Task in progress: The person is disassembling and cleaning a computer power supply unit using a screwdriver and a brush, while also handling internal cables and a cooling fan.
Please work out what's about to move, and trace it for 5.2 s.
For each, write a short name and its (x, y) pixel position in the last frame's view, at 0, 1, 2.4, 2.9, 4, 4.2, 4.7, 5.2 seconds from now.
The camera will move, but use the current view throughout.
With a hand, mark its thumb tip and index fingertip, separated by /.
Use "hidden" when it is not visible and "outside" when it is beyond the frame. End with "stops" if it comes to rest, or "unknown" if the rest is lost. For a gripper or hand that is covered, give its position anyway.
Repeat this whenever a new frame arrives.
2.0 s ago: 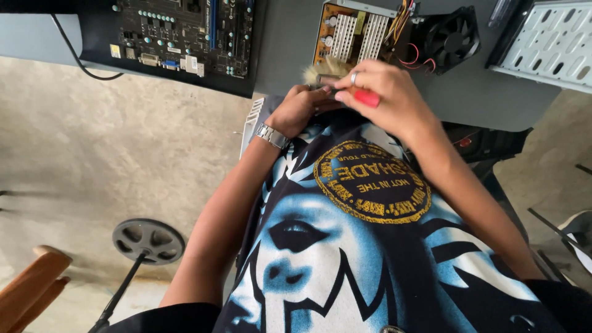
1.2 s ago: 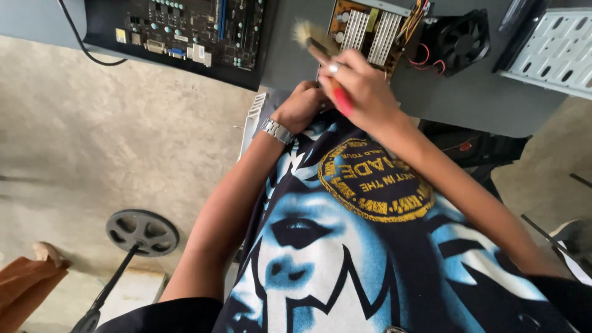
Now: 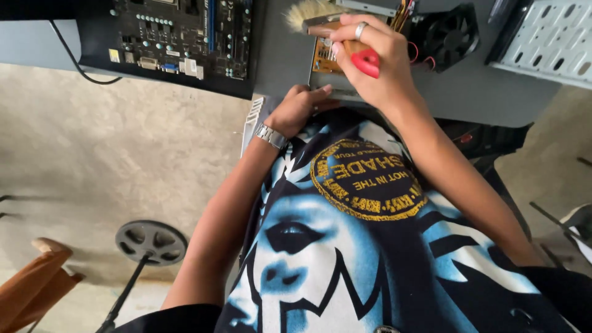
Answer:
wide paintbrush with red-tipped wooden handle: (333, 35) (364, 68) (431, 93) (419, 58) (406, 36) (391, 78) (464, 121) (424, 103)
open power supply unit with circuit board and cables: (338, 57) (356, 41) (363, 50) (352, 51) (347, 55) (350, 54) (358, 60) (349, 60)
left hand: (333, 87)/(336, 93) (332, 85)/(339, 95) (333, 88)/(336, 94) (320, 84)/(325, 90) outside outside (426, 13)/outside (400, 21)/(369, 15)
right hand: (335, 45)/(332, 37) (370, 62)/(372, 68) (447, 73)/(440, 91) (432, 40)/(444, 72) (412, 34)/(417, 39) (392, 85)/(392, 86) (487, 96)/(485, 100) (448, 81)/(459, 78)

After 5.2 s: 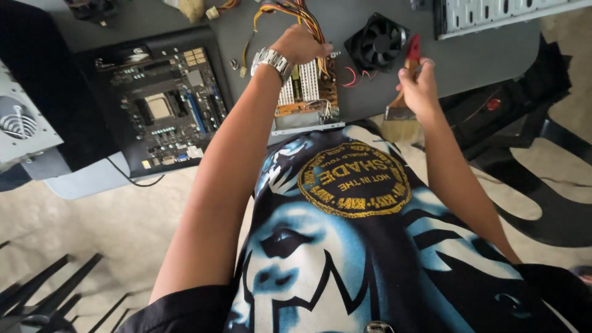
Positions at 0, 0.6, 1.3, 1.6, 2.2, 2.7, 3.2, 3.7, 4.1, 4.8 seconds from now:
wide paintbrush with red-tipped wooden handle: (406, 94) (411, 91) (404, 82) (417, 83) stops
left hand: (332, 46)/(304, 55) (312, 50)/(303, 39) (298, 128)/(295, 122) (236, 91)/(236, 83) (239, 70)/(244, 71) (242, 68)/(242, 65) outside outside (295, 117)/(279, 90) (306, 104)/(285, 83)
right hand: (404, 69)/(415, 62) (407, 73)/(420, 61) (384, 46)/(382, 36) (327, 132)/(324, 114) (329, 136)/(334, 127) (330, 137)/(331, 129) (325, 134)/(326, 122) (345, 131)/(348, 126) (373, 97)/(383, 104) outside

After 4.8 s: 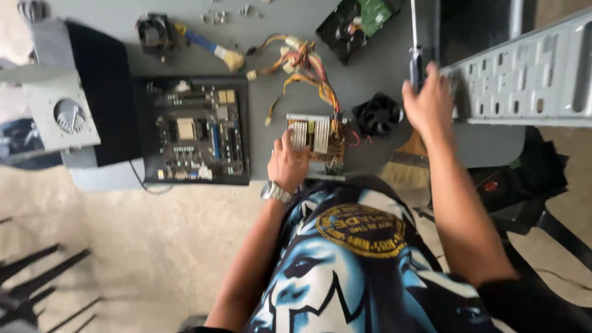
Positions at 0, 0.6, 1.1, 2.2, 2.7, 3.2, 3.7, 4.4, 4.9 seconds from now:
open power supply unit with circuit board and cables: (315, 142) (317, 141) (314, 139) (301, 140) stops
screwdriver with clear purple handle: (416, 56) (448, 87) (402, 114) (357, 119) (358, 115) (359, 113) (363, 120) (360, 115) (361, 112)
left hand: (307, 150)/(292, 130) (305, 145)/(290, 127) (305, 146)/(289, 125) (349, 129)/(350, 123) (352, 125)/(345, 121) (352, 124)/(347, 115) (357, 126)/(348, 119) (353, 123)/(351, 118) (350, 123)/(359, 91)
right hand: (409, 81)/(431, 64) (459, 84)/(477, 73) (406, 114)/(425, 100) (335, 136)/(346, 106) (340, 127)/(346, 110) (349, 122)/(355, 113) (357, 126)/(371, 103) (373, 121)/(357, 104) (355, 142)/(361, 98)

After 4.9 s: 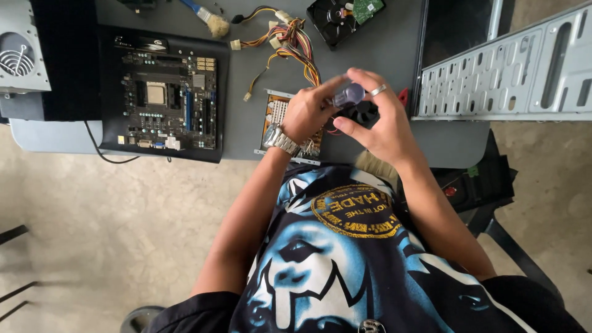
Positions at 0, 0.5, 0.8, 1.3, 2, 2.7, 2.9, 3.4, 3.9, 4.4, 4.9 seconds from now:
screwdriver with clear purple handle: (345, 97) (354, 100) (402, 115) (412, 128) (363, 123) (363, 124) (360, 124) (351, 123) (331, 146) (328, 158) (326, 140)
left hand: (333, 108)/(345, 75) (329, 123)/(312, 122) (306, 132)/(313, 134) (279, 129)/(280, 150) (301, 147)/(298, 142) (323, 143)/(323, 140) (323, 144)/(322, 141) (324, 144)/(324, 141) (324, 152)/(320, 150) (330, 151)/(314, 150) (322, 149)/(314, 149)
right hand: (338, 119)/(349, 74) (348, 111)/(353, 92) (419, 121)/(422, 102) (461, 132)/(466, 108) (372, 120)/(379, 104) (370, 124)/(376, 108) (367, 123)/(374, 107) (351, 128)/(359, 111) (328, 168)/(317, 132) (326, 148)/(319, 155) (326, 130)/(320, 131)

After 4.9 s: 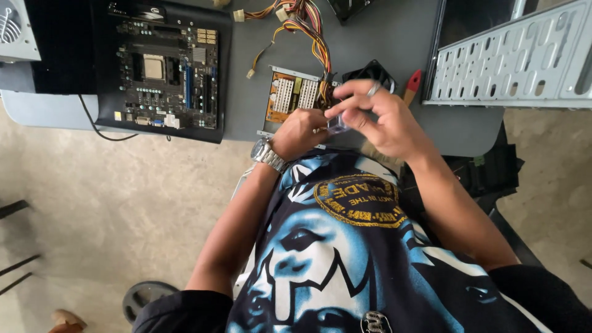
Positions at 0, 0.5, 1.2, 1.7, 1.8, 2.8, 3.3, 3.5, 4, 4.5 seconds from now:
screwdriver with clear purple handle: (339, 123) (344, 137) (339, 134) (342, 132) (338, 132) (364, 118) (357, 100) (354, 103) (352, 105) (353, 108)
left hand: (331, 133)/(323, 133) (337, 140)/(325, 133) (340, 138)/(329, 135) (334, 137)/(330, 134) (332, 133)/(324, 130) (303, 114)/(301, 119) (319, 116)/(320, 124) (321, 124)/(341, 114) (336, 129)/(335, 126) (335, 128)/(336, 122)
right hand: (340, 112)/(332, 114) (331, 148)/(327, 123) (345, 135)/(333, 110) (354, 124)/(334, 119) (345, 142)/(335, 117) (359, 129)/(365, 101) (367, 105)/(377, 75) (366, 108)/(376, 78) (356, 110)/(363, 81) (358, 113)/(363, 85)

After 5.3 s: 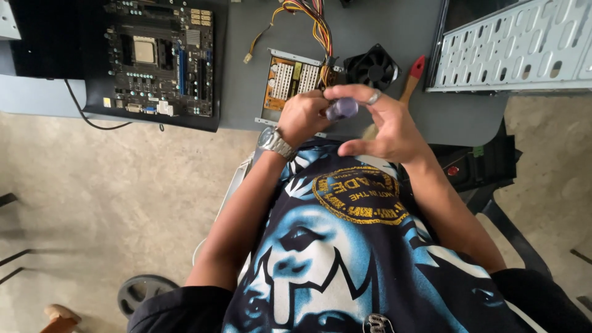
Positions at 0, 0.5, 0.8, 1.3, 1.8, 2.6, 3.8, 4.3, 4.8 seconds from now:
open power supply unit with circuit board and cables: (294, 87) (298, 86) (298, 86) (295, 87) (297, 89) (298, 90) (226, 69) (230, 72) (222, 67)
screwdriver with clear purple handle: (339, 109) (368, 90) (361, 89) (384, 90) (406, 101) (413, 98) (269, 34) (246, 45) (244, 50)
left hand: (332, 117)/(323, 116) (294, 83)/(300, 93) (297, 88)/(302, 97) (317, 110)/(318, 110) (335, 114)/(334, 119) (330, 115)/(330, 119) (234, 79)/(239, 82) (261, 82)/(263, 65) (260, 82)/(266, 59)
right hand: (332, 155)/(332, 88) (354, 92)/(358, 77) (352, 89)/(356, 79) (367, 89)/(371, 83) (389, 106)/(392, 99) (395, 100)/(398, 94) (259, 37)/(275, 19) (236, 49)/(253, 32) (233, 56)/(251, 40)

